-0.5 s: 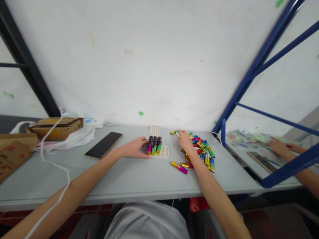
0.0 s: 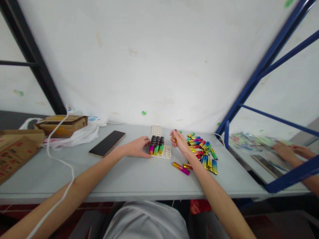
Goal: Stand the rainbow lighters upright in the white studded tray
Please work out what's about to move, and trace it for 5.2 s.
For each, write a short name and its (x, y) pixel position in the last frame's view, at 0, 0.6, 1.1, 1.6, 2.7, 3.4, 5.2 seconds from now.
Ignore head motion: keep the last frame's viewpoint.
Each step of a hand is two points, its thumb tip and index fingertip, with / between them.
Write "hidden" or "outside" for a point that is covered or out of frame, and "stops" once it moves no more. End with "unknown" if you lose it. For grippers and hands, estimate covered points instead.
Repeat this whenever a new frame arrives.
green and gold lighter: (175, 138) (174, 139) (168, 145) (162, 148) stops
blue and gold lighter: hidden hidden hidden hidden hidden (190, 143) (173, 137)
right hand: (173, 130)/(172, 137) (173, 131)/(172, 142) (167, 139)/(168, 139) (162, 149)/(164, 146) (192, 142)/(189, 139) (192, 145)/(191, 141) (170, 136)/(169, 140)

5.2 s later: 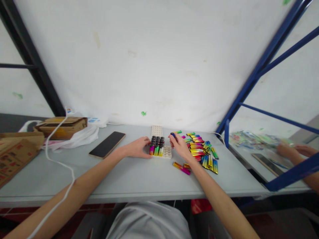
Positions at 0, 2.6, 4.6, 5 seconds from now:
blue and gold lighter: (173, 137) (165, 143) stops
green and gold lighter: (178, 132) (178, 132) (175, 138) (167, 147)
right hand: (170, 136)/(169, 140) (178, 131)/(176, 130) (173, 133)/(171, 138) (166, 142)/(169, 146)

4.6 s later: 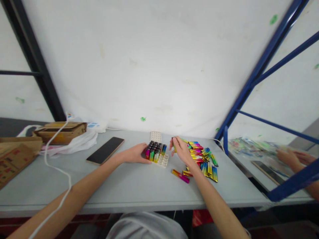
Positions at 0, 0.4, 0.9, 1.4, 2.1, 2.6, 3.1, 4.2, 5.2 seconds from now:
green and gold lighter: (174, 144) (166, 153) (163, 151) (163, 151) (164, 150) hidden hidden hidden hidden
pink and gold lighter: hidden hidden hidden hidden (180, 143) (177, 146) (175, 145) (165, 152) (163, 152)
right hand: (172, 139)/(170, 144) (165, 148)/(168, 152) (160, 152)/(165, 154) (183, 145)/(181, 142) (180, 145)/(180, 145) (175, 140)/(175, 146) (169, 143)/(175, 150) (164, 151)/(169, 156) (180, 175)/(179, 173)

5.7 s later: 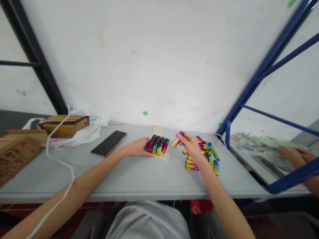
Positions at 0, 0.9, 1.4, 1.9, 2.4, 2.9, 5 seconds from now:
magenta and gold lighter: (178, 139) (177, 142) (169, 148) (166, 149) stops
right hand: (177, 135)/(176, 138) (171, 137)/(175, 145) (166, 144)/(171, 149) (163, 149)/(169, 154) (166, 151)/(171, 154) (207, 157)/(205, 156) unknown

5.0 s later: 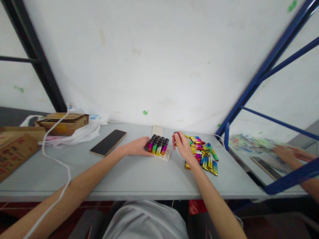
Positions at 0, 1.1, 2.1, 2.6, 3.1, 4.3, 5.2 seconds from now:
green and gold lighter: (184, 135) (184, 135) (181, 130) (178, 138) (175, 138) (170, 145) (170, 145)

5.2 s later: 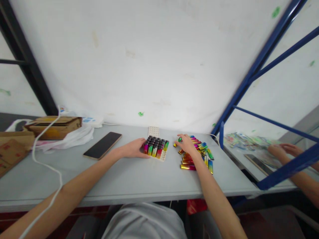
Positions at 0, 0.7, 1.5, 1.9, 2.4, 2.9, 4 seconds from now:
green and gold lighter: (178, 141) (177, 137) (176, 136) (167, 145) (166, 147) (165, 149) hidden
right hand: (176, 142)/(177, 136) (175, 131)/(173, 133) (173, 132)/(171, 137) (166, 139)/(166, 141) (165, 144)/(166, 142) (165, 145)/(166, 143) (172, 135)/(172, 137)

